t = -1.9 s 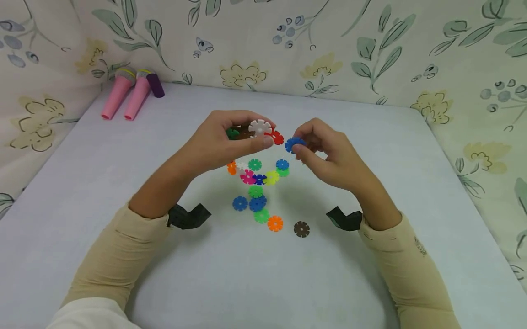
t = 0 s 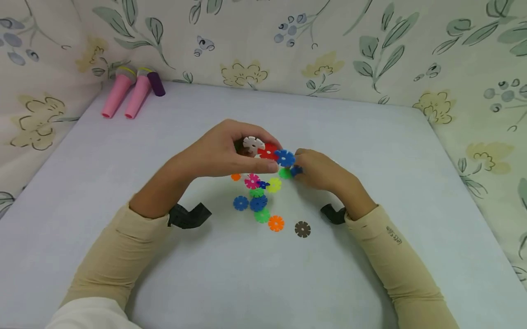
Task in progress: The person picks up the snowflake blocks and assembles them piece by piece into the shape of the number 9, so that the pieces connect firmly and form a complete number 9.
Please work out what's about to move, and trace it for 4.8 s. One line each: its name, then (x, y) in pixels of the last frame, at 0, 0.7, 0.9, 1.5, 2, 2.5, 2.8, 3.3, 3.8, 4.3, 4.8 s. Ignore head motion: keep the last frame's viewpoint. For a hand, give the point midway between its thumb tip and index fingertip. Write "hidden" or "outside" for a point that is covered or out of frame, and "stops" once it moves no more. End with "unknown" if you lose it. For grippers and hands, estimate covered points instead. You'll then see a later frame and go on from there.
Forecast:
multicolored snowflake block assembly: (252, 174) (255, 172) (253, 170) (257, 175) (255, 174) (240, 165) (242, 167) (244, 171) (249, 177) (261, 177) (260, 174)
blue snowflake block: (285, 158) (279, 134) (280, 133) (285, 139) (282, 144) (247, 121) (245, 120) (252, 129) (259, 137) (261, 146) (255, 139)
blue snowflake block: (296, 170) (300, 143) (301, 142) (299, 153) (293, 155) (260, 129) (261, 127) (266, 138) (273, 144) (276, 149) (270, 141)
orange snowflake block: (276, 223) (276, 223) (276, 223) (276, 223) (276, 223) (276, 223) (275, 226) (280, 167) (293, 147) (293, 148) (288, 141)
left hand: (277, 159) (277, 139) (278, 135) (283, 142) (281, 149) (254, 127) (260, 131) (265, 141) (274, 147) (279, 154) (274, 145)
right hand: (294, 176) (296, 148) (299, 141) (300, 149) (294, 150) (277, 215) (276, 231) (277, 179) (288, 157) (287, 160) (291, 165)

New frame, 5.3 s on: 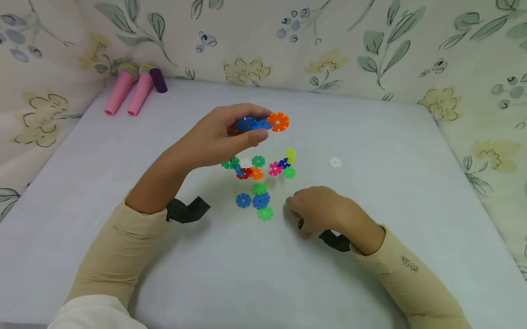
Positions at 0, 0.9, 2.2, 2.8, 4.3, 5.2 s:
multicolored snowflake block assembly: (254, 164) (262, 166) (289, 159) (285, 170) (255, 165) (264, 174)
blue snowflake block: (246, 124) (251, 130) hidden hidden (238, 135) hidden
blue snowflake block: (262, 123) (266, 133) (290, 158) (270, 153) (250, 128) (252, 141)
orange snowflake block: (278, 122) (283, 130) (307, 149) (303, 147) (265, 120) (268, 133)
brown snowflake block: (301, 224) (298, 164) (321, 145) (312, 149) (281, 126) (286, 142)
green snowflake block: (289, 172) hidden hidden hidden (303, 187) (305, 146)
left hand: (267, 126) (274, 135) (312, 156) (292, 155) (265, 106) (285, 142)
right hand: (302, 229) (304, 169) (322, 134) (315, 136) (304, 188) (305, 149)

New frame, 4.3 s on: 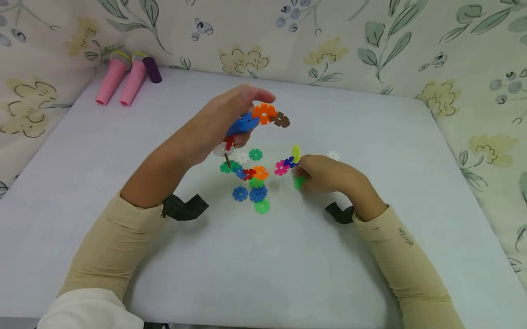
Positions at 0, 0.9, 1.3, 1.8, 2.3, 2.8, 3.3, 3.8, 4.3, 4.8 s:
multicolored snowflake block assembly: (254, 160) (262, 169) (266, 175) (262, 154) (280, 152) (280, 151) (282, 154) (280, 163) (258, 151) (263, 151)
blue snowflake block: (248, 122) (250, 134) (255, 140) hidden hidden hidden (248, 129) (248, 132) (240, 127) (244, 128)
orange snowflake block: (264, 113) (267, 127) (271, 134) (228, 79) (258, 106) (257, 111) (260, 115) (262, 124) (254, 122) (264, 128)
brown snowflake block: (281, 120) (286, 136) (288, 141) (248, 76) (279, 106) (277, 109) (281, 115) (275, 120) (270, 125) (276, 137)
green snowflake block: (301, 182) (305, 141) (304, 141) (267, 71) (297, 101) (296, 104) (299, 111) (296, 124) (281, 124) (289, 141)
left hand: (264, 99) (284, 136) (289, 143) (252, 81) (278, 105) (278, 110) (282, 115) (283, 128) (268, 126) (271, 132)
right hand: (302, 183) (304, 144) (303, 144) (308, 129) (315, 128) (315, 127) (314, 129) (309, 141) (322, 140) (332, 158)

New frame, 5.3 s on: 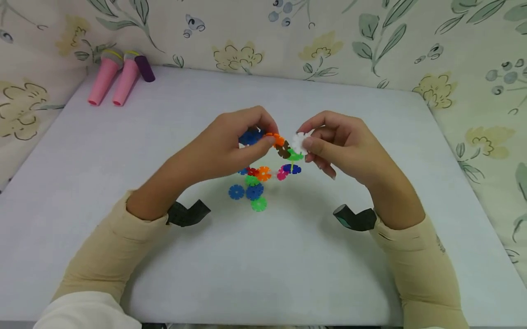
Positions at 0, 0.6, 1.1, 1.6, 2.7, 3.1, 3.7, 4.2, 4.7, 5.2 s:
multicolored snowflake block assembly: (265, 160) (271, 154) (247, 139) (243, 140) (255, 154) (259, 155) (257, 149) (257, 155) (267, 160) (272, 164)
blue snowflake block: (251, 136) (262, 143) (231, 122) (229, 121) (240, 135) (242, 136) (234, 135) (231, 136) (242, 142) (248, 150)
orange snowflake block: (274, 139) (283, 146) (246, 120) (243, 119) (256, 134) (258, 135) (248, 133) (246, 127) (256, 133) (264, 144)
brown snowflake block: (284, 151) (267, 139) (254, 131) hidden hidden hidden (269, 140) (268, 140) (277, 144) (283, 152)
green snowflake block: (295, 155) (277, 143) (265, 135) (263, 135) (276, 152) (279, 153) (279, 138) (278, 141) (288, 146) (293, 155)
white snowflake block: (300, 143) (292, 149) (260, 124) (258, 123) (271, 138) (273, 141) (262, 130) (261, 123) (271, 128) (279, 142)
blue snowflake block: (255, 190) (255, 190) (255, 190) (260, 199) (290, 141) (287, 141) (278, 127) (276, 120) (287, 126) (292, 137)
green snowflake block: (252, 180) (252, 180) (252, 180) (252, 180) (252, 180) (252, 180) (288, 195) (305, 150) (307, 137) (308, 145)
blue snowflake block: (236, 192) (236, 192) (236, 192) (249, 191) (255, 192) stops
left hand: (274, 141) (279, 151) (257, 131) (254, 128) (268, 144) (271, 144) (261, 138) (267, 128) (280, 135) (285, 144)
right hand: (303, 139) (291, 147) (254, 188) (259, 200) (291, 147) (289, 147) (288, 196) (304, 154) (311, 133) (308, 140)

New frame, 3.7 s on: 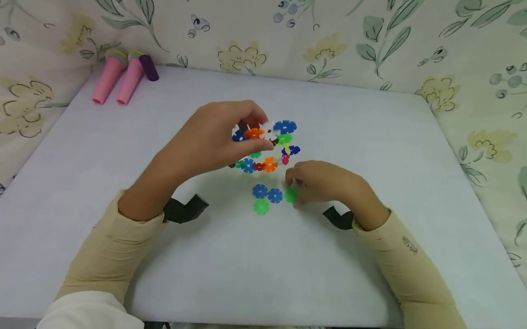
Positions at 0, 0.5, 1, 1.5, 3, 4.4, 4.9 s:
multicolored snowflake block assembly: (263, 149) (262, 155) (273, 160) (278, 165) (259, 154) (260, 165) (253, 155)
blue snowflake block: (240, 135) (237, 136) (248, 142) (254, 150) hidden hidden hidden
orange snowflake block: (254, 133) (252, 127) (263, 133) (270, 145) (240, 130) hidden (231, 132)
brown snowflake block: (274, 141) (274, 140) (283, 144) (288, 153) hidden hidden hidden
green snowflake block: (284, 139) (284, 141) (294, 146) (298, 156) (271, 146) (269, 152) (264, 148)
white snowflake block: (268, 131) (268, 124) (278, 129) (285, 143) hidden hidden hidden
blue snowflake block: (285, 127) (283, 121) (294, 127) (299, 137) (263, 120) (265, 127) (252, 122)
green snowflake block: (291, 196) (310, 151) (314, 138) (314, 145) (280, 128) (283, 134) (271, 127)
blue snowflake block: (275, 196) (275, 196) (275, 196) (275, 196) (276, 200) (296, 135) (290, 128)
left hand: (266, 138) (273, 128) (286, 136) (290, 144) (274, 131) (275, 138) (268, 129)
right hand: (291, 196) (308, 154) (317, 134) (314, 141) (274, 197) (290, 133) (263, 197)

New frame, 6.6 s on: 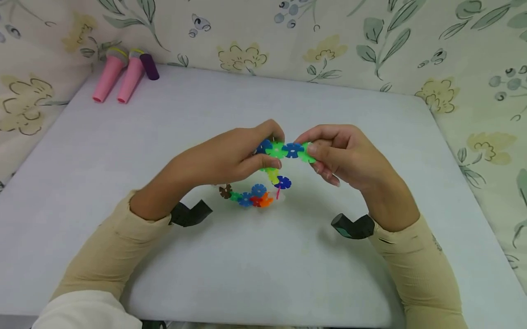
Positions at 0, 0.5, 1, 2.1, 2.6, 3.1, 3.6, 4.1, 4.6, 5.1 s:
multicolored snowflake block assembly: (262, 174) (270, 167) (264, 169) (250, 168) (242, 169) (236, 156) (234, 154) (240, 154) stops
orange snowflake block: hidden (243, 145) (237, 140) hidden hidden (208, 159) hidden hidden hidden hidden
green snowflake block: hidden (275, 161) (264, 162) (253, 161) (246, 164) (233, 149) hidden hidden hidden hidden
blue snowflake block: (263, 147) (260, 137) (252, 134) hidden hidden hidden hidden hidden hidden hidden
green snowflake block: (278, 150) (275, 141) (262, 139) hidden hidden hidden hidden (229, 128) (231, 131) (228, 128)
blue snowflake block: (292, 150) (291, 142) (278, 142) (269, 132) (261, 136) (234, 119) (230, 123) (238, 120) (243, 125) (238, 121)
green snowflake block: (307, 153) (310, 145) (296, 150) (287, 132) (279, 138) (251, 118) (246, 122) (254, 121) (259, 124) (255, 120)
blue snowflake block: (259, 191) (259, 191) hidden (306, 127) (295, 133) (266, 110) (260, 113) (270, 114) (274, 118) (271, 114)
left hand: (280, 155) (281, 147) (276, 145) (271, 140) (263, 145) (251, 125) (256, 125) (269, 120) (273, 127) (268, 123)
right hand: (305, 149) (304, 126) (257, 193) (298, 123) (285, 131) (268, 125) (238, 155) (284, 124) (291, 122) (283, 110)

